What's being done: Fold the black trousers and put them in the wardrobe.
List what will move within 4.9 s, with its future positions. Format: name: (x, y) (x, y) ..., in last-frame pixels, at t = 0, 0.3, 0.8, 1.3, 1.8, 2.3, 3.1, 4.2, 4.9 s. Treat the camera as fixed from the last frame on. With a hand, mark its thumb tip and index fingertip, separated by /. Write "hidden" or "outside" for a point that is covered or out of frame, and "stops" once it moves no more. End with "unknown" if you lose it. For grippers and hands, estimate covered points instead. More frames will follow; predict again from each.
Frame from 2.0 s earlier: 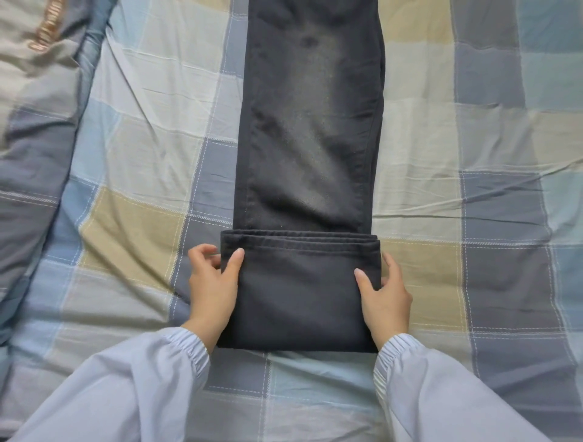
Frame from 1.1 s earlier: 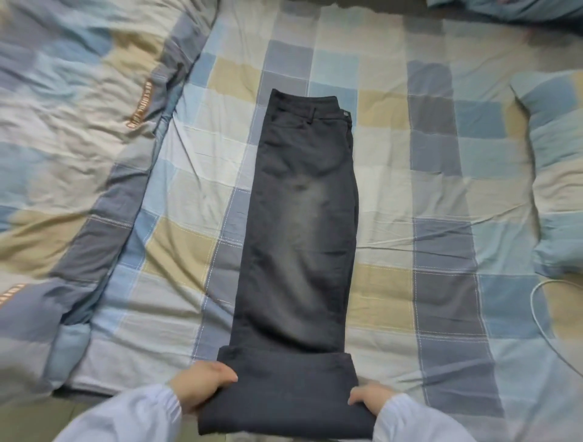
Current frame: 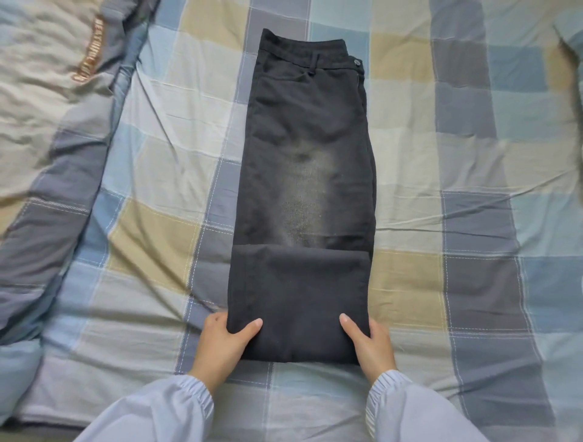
black trousers: (303, 200) (315, 142) (307, 239) (305, 261) (312, 198) (308, 197) (303, 246) (304, 245) (299, 238)
left hand: (262, 320)/(253, 317) (272, 202)/(262, 213) (264, 348)/(255, 357) (240, 388)/(211, 381) (239, 217)/(243, 244) (262, 247)/(228, 237) (260, 221)/(241, 241) (209, 211)/(223, 236) (265, 227)/(241, 240)
right hand: (342, 317)/(347, 315) (372, 190)/(378, 199) (353, 349)/(357, 364) (356, 397)/(378, 403) (393, 243)/(389, 264) (352, 265)/(369, 263) (353, 246)/(368, 241) (409, 186)/(369, 210) (337, 236)/(349, 258)

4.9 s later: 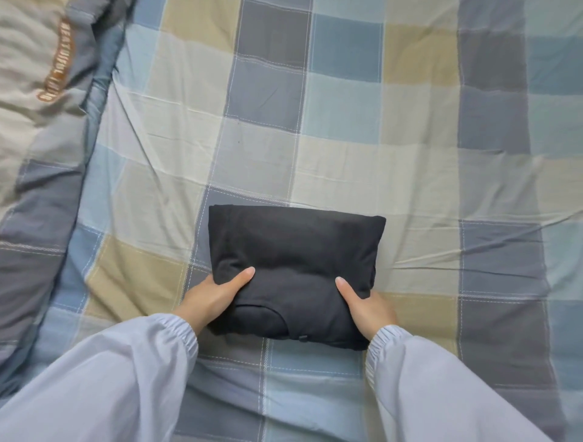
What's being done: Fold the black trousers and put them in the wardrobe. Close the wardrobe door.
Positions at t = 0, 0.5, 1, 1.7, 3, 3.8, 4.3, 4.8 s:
black trousers: (295, 273) (312, 278) hidden hidden hidden hidden hidden hidden
left hand: (255, 267)/(232, 272) (255, 263)/(240, 256) unknown
right hand: (337, 275)/(351, 291) (358, 276)/(370, 284) unknown

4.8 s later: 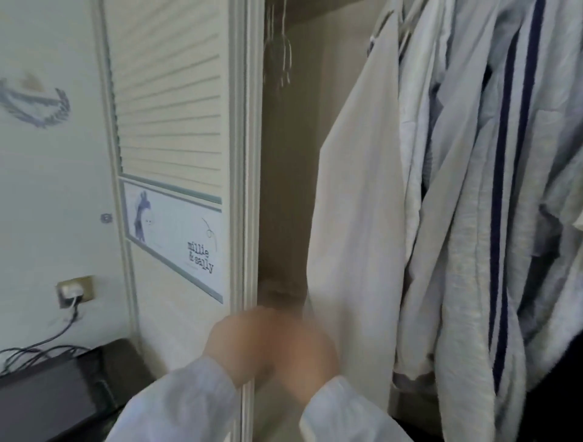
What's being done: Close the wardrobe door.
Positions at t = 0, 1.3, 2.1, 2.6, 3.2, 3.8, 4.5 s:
white slatted sliding wardrobe door: hidden (288, 181) (356, 182) (438, 192) (488, 200) (519, 210) (444, 227)

